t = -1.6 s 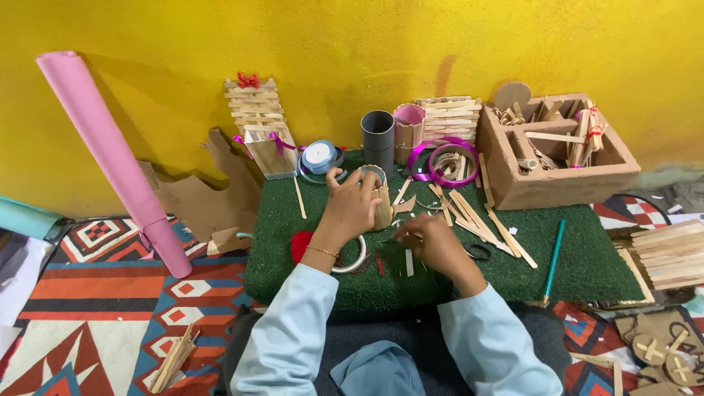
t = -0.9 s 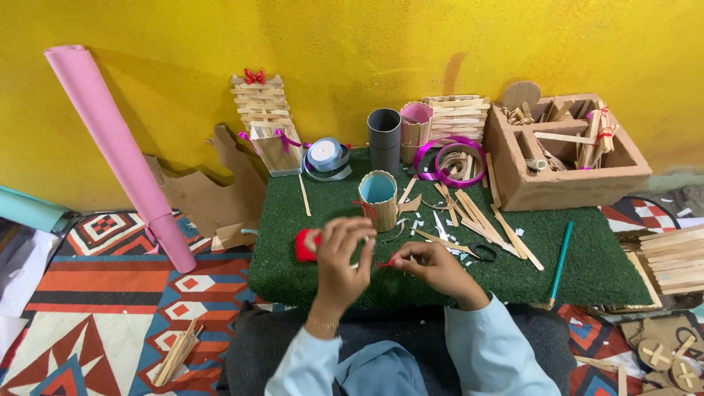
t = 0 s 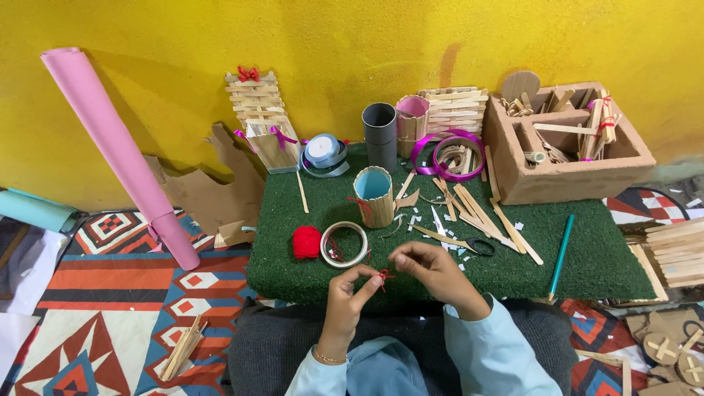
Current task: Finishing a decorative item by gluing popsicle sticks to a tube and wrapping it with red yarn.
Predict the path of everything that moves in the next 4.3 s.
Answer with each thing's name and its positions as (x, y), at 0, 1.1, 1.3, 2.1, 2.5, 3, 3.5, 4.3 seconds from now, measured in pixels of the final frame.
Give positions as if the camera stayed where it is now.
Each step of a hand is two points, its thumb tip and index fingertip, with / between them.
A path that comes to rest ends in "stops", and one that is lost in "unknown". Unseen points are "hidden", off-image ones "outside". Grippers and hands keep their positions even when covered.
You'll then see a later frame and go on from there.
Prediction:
small red yarn bow: (383, 275) (380, 274) (383, 273) (390, 259) (408, 215) (409, 204) (394, 192) (390, 190)
left hand: (379, 280)/(382, 281) (375, 276)/(376, 279) (377, 278)/(378, 281) (385, 264)/(382, 266) (408, 220)/(409, 207) (398, 207)/(390, 198) (385, 183)/(383, 178) (387, 196)/(388, 192)
right hand: (398, 261)/(390, 260) (390, 285)/(388, 285) (390, 280)/(389, 285) (401, 275)/(394, 269) (425, 234)/(426, 223) (418, 214)/(420, 198) (401, 196)/(403, 194) (394, 192)/(395, 191)

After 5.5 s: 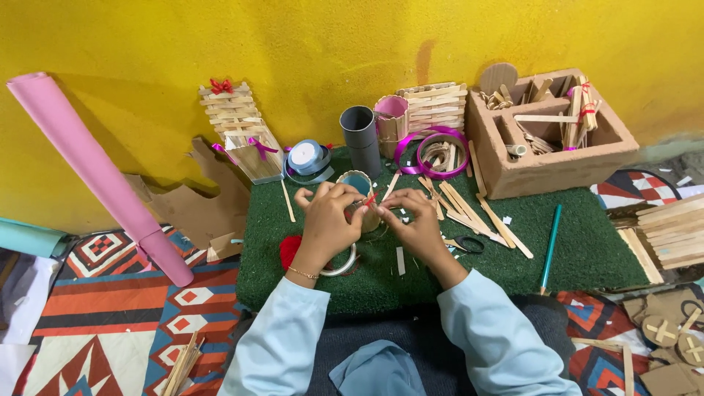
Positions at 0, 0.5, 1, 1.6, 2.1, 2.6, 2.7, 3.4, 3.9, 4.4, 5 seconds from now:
popsicle-stick covered tube with blue lining: (361, 198) (361, 198) (361, 198) (361, 198) (361, 198) (361, 198) (361, 198) (360, 212) (367, 211) (374, 213) (372, 215)
small red yarn bow: (371, 200) (375, 202) (374, 200) (374, 206) (374, 206) (374, 206) (374, 206) (374, 206) (378, 209) (385, 191) (379, 188)
wooden popsicle stick: hidden hidden hidden hidden hidden hidden hidden hidden hidden (323, 236) (331, 277)
left hand: (365, 207)/(365, 202) (370, 207)/(371, 202) (366, 203)/(367, 201) (338, 197)/(341, 187) (369, 213)/(360, 209) (368, 209)/(365, 214) (368, 210)/(366, 215) (368, 240)/(351, 237) (359, 239)/(355, 237) (342, 246)/(346, 245) (362, 283)/(356, 272)
right hand: (378, 211)/(381, 209) (373, 212)/(374, 212) (376, 221)/(382, 217) (399, 220)/(401, 216) (388, 222)/(388, 220) (382, 225)/(382, 217) (383, 221)/(383, 214) (375, 245)/(383, 197) (365, 244)/(383, 208) (372, 239)/(388, 215) (381, 224)/(397, 209)

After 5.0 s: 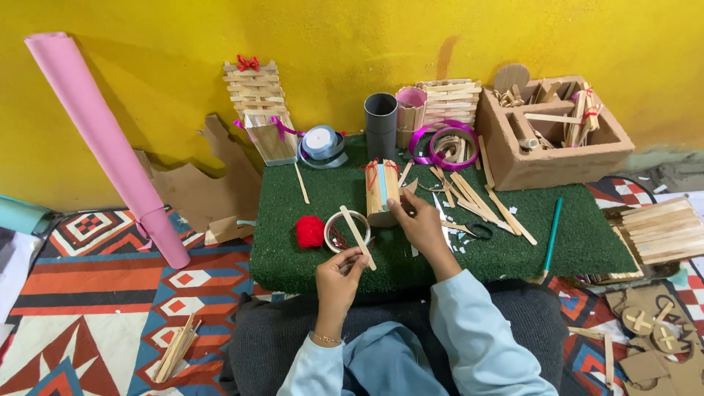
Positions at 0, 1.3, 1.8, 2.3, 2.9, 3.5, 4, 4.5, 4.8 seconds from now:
wooden popsicle stick: (357, 236) (412, 236) stops
white tape roll: (347, 232) (347, 232) (347, 232) (354, 233) (360, 246) (359, 243) (357, 241) (351, 239) (352, 239)
black-handled scissors: (454, 227) (454, 227) (454, 227) (454, 227) (454, 227) (454, 230) (469, 237) (382, 267) (382, 268)
left hand: (369, 258)/(362, 248) (345, 255)/(344, 247) (342, 255)/(341, 245) (349, 255)/(353, 248) (360, 267)/(355, 262) (371, 268)/(380, 253) (373, 260)/(380, 259) (356, 260)/(353, 253) (356, 262)/(354, 255)
right hand: (389, 202)/(403, 191) (531, 389)/(526, 374) unknown

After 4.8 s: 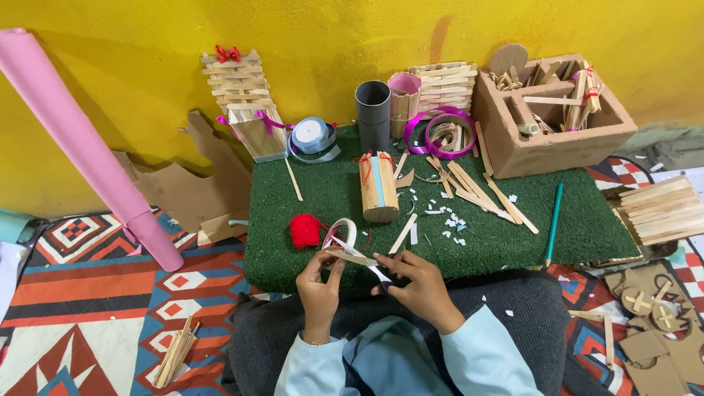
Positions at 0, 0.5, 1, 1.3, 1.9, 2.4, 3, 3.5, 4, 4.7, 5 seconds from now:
white tape roll: (340, 239) (340, 238) (340, 238) (347, 234) (348, 231) (347, 230) (352, 230) stops
black-handled scissors: (373, 265) (372, 266) (373, 264) (382, 262) (392, 255) (402, 263) (403, 263) (408, 264) (410, 261) (442, 235) (464, 217)
left hand: (345, 261)/(344, 255) (345, 261)/(342, 257) (347, 251)/(344, 241) (355, 245)/(355, 249) (358, 247)/(357, 244) (361, 241)/(359, 236) (352, 246)/(365, 237) (364, 243)/(369, 239) (350, 232)/(351, 230) (359, 244)/(332, 216) (380, 241)/(362, 213)
right hand: (390, 289)/(374, 257) (391, 289)/(374, 259) (390, 284)/(379, 257) (394, 284)/(385, 255) (392, 280)/(396, 248) (417, 293)/(410, 261) (420, 290)/(409, 265) (409, 287)/(409, 262) (408, 285)/(412, 258) (429, 267)/(451, 235) (455, 253)/(477, 219)

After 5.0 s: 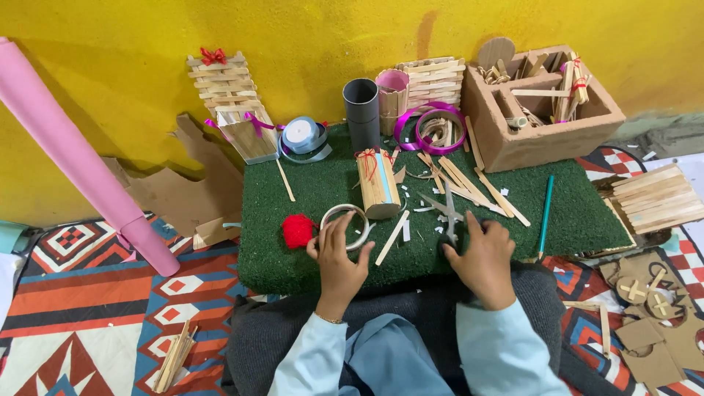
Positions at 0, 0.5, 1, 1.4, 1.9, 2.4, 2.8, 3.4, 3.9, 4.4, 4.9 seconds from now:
left hand: (372, 240)/(353, 213) (369, 243)/(375, 244) (377, 249)/(380, 249) (374, 268)/(374, 266) (374, 267)/(377, 264) (374, 274)/(375, 270) (374, 282)/(374, 278) (375, 286)/(375, 282) (373, 290)/(373, 285) (375, 290)/(376, 284) (375, 285)/(375, 279)
right hand: (448, 249)/(469, 215) (420, 229)/(426, 224) (383, 251)/(384, 253) (388, 261)/(387, 258) (385, 264)/(386, 260) (383, 268)/(382, 264) (378, 274)/(393, 255) (381, 286)/(390, 268) (378, 290)/(378, 284) (379, 285)/(384, 289) (386, 280)/(389, 274)

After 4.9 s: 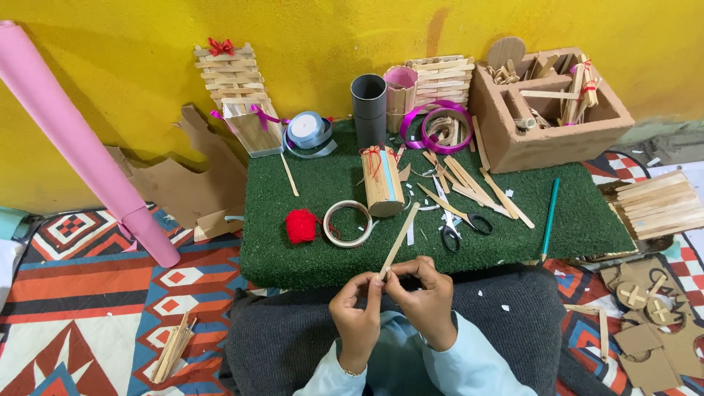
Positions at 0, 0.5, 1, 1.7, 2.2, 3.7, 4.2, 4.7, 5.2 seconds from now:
popsicle-stick covered tube with blue lining: (383, 181) (383, 181) (383, 181) (383, 181) (385, 184) (383, 195) stops
wooden popsicle stick: (399, 241) (385, 237) (398, 224) (436, 206) (419, 182) (393, 199) stops
left hand: (380, 281)/(379, 275) (369, 275)/(375, 271) (389, 264)/(396, 265) (397, 232)/(398, 240) (390, 177)/(368, 176) (378, 203)/(380, 162) (382, 206)/(377, 164) (385, 208)/(376, 165) (392, 208)/(378, 164)
right hand: (391, 277)/(394, 272) (422, 213)/(436, 211) (406, 260)/(399, 257) (422, 241)/(419, 241) (419, 217)/(423, 211) (400, 230)/(408, 227) (399, 230)/(409, 228) (403, 228)/(416, 216) (404, 226)/(431, 224)

